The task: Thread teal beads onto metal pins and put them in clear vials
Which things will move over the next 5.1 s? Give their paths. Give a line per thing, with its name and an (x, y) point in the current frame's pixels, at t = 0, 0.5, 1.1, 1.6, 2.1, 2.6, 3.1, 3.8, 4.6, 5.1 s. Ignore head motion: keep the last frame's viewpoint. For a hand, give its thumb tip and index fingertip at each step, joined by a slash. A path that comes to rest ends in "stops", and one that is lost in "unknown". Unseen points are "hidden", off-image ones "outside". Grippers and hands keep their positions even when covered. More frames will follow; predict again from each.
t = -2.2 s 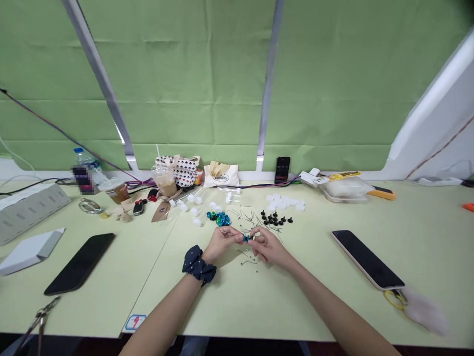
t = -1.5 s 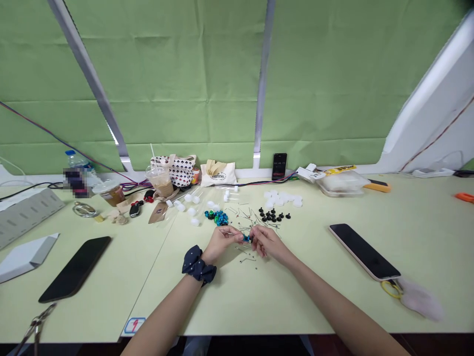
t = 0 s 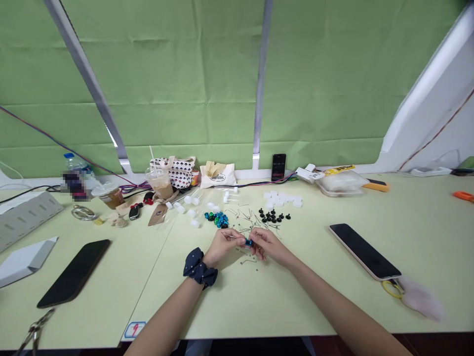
teal bead on a metal pin: (249, 242) (247, 241) (247, 242) (249, 239) (251, 238) (252, 236) (265, 230) (273, 220) (251, 225) (251, 225)
clear vial with white base: hidden hidden hidden hidden (198, 211) (198, 211) (199, 207) (248, 232) (245, 229) (243, 228)
left hand: (245, 240)/(244, 241) (244, 240)/(243, 240) (245, 240)/(243, 241) (248, 246)/(247, 240) (244, 245)/(252, 239) (207, 217)/(199, 212) (200, 216)/(195, 212) (243, 239)/(241, 234) (241, 236)/(238, 230) (238, 234)/(237, 227)
right hand: (251, 235)/(252, 243) (251, 236)/(252, 243) (249, 238)/(251, 243) (249, 244)/(245, 223) (253, 242)/(245, 220) (255, 234)/(254, 213) (271, 216)/(267, 214) (289, 210)/(282, 206) (274, 216)/(269, 219) (270, 218)/(272, 222)

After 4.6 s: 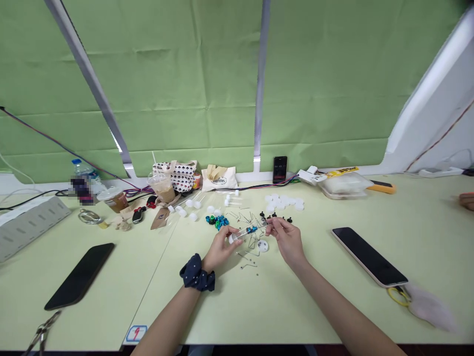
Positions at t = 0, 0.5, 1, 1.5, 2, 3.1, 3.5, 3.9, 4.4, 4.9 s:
teal bead on a metal pin: (252, 229) (251, 229) (249, 229) (245, 231) (239, 232) (224, 223) (225, 227) (235, 240) (239, 244) (232, 231)
clear vial with white base: (245, 234) (243, 233) (244, 232) (244, 231) (239, 232) (227, 218) (228, 222) (242, 233) (248, 236) (238, 224)
left hand: (241, 241)/(239, 234) (239, 239)/(237, 232) (239, 238)/(238, 231) (239, 238)/(237, 231) (236, 239)/(235, 231) (221, 225)/(223, 224) (225, 228)/(225, 226) (234, 239)/(235, 240) (238, 245)/(239, 243) (232, 233)/(233, 230)
right hand: (275, 221)/(269, 223) (270, 223)/(273, 227) (273, 221)/(270, 220) (270, 224)/(267, 217) (263, 232)/(261, 221) (250, 250)/(251, 252) (249, 252)/(250, 255) (274, 219)/(273, 217) (266, 225)/(268, 224) (274, 214)/(273, 207)

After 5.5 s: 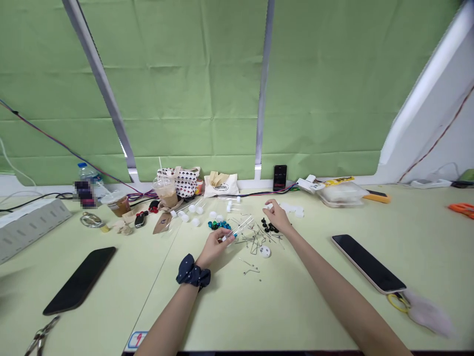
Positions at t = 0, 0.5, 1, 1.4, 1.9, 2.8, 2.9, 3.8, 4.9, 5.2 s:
teal bead on a metal pin: (235, 234) (236, 236) (231, 235) (232, 236) (233, 237) (231, 239) (231, 239) (234, 240) (203, 221) (178, 227)
clear vial with white base: (238, 228) (242, 231) (240, 231) (240, 233) (240, 233) (241, 235) (241, 235) (239, 235) (208, 213) (177, 220)
white vial cap: (269, 207) (258, 219) (259, 224) (260, 224) (261, 225) (260, 228) (260, 228) (256, 227) (218, 200) (177, 206)
left hand: (235, 237)/(234, 234) (237, 240)/(236, 235) (237, 240)/(232, 232) (237, 240)/(233, 233) (237, 241)/(233, 235) (237, 240)/(233, 238) (237, 241)/(232, 238) (239, 242)/(234, 238) (210, 222)/(208, 214) (185, 224)/(177, 222)
right hand: (264, 209)/(265, 205) (259, 221)/(254, 214) (259, 229)/(255, 221) (259, 230)/(254, 223) (258, 230)/(254, 224) (258, 233)/(250, 226) (258, 232)/(250, 227) (256, 229)/(250, 227) (258, 222)/(256, 216) (252, 218)/(250, 214)

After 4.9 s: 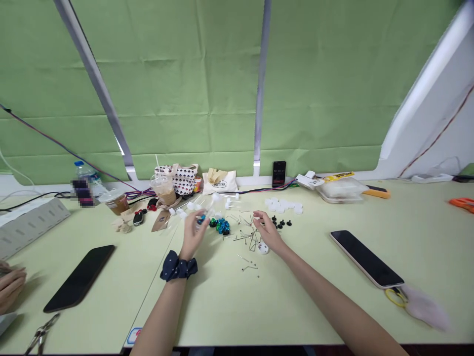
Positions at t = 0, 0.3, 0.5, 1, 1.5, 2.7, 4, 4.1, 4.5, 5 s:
teal bead on a metal pin: (201, 219) (177, 225) (179, 226) (184, 224) stops
clear vial with white base: (206, 211) (176, 219) (177, 221) (182, 221) stops
white vial cap: (216, 198) (175, 204) (173, 210) (177, 207) stops
thin clear tube: (234, 205) (234, 205) (234, 205) (239, 202) (242, 232) hidden hidden hidden hidden hidden
left hand: (208, 220)/(206, 212) (183, 222)/(175, 220) (185, 223)/(176, 221) (190, 219)/(171, 215) (240, 239)/(242, 227) (213, 229)/(216, 226) (242, 240)/(244, 235) (241, 239)/(244, 232) (242, 240)/(239, 237) (245, 243)/(242, 240)
right hand: (256, 220)/(254, 213) (250, 216)/(248, 212) (247, 211)/(245, 204) (247, 209)/(246, 203) (239, 238)/(239, 227) (251, 236)/(252, 237) (246, 233)/(245, 231) stops

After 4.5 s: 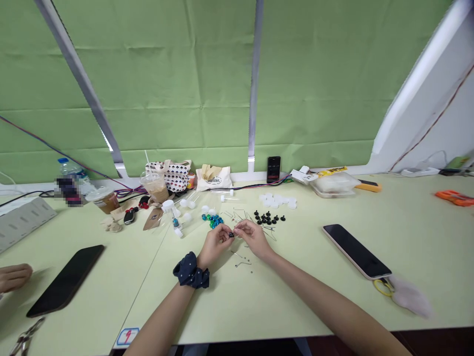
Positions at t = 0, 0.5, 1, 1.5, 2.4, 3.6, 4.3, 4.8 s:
dark teal bead: (231, 234) (232, 237) (232, 238) (233, 240) (220, 229) (224, 233) stops
left hand: (235, 237)/(232, 234) (237, 240)/(235, 236) (237, 243)/(236, 239) (234, 237)/(240, 237) (221, 226)/(223, 225) (224, 229)/(227, 226) stops
right hand: (236, 230)/(236, 230) (237, 230)/(236, 231) (235, 233)/(233, 235) (235, 230)/(233, 230) (244, 231)/(243, 235) (262, 267)/(252, 263) (267, 279)/(251, 275) (266, 278)/(250, 274)

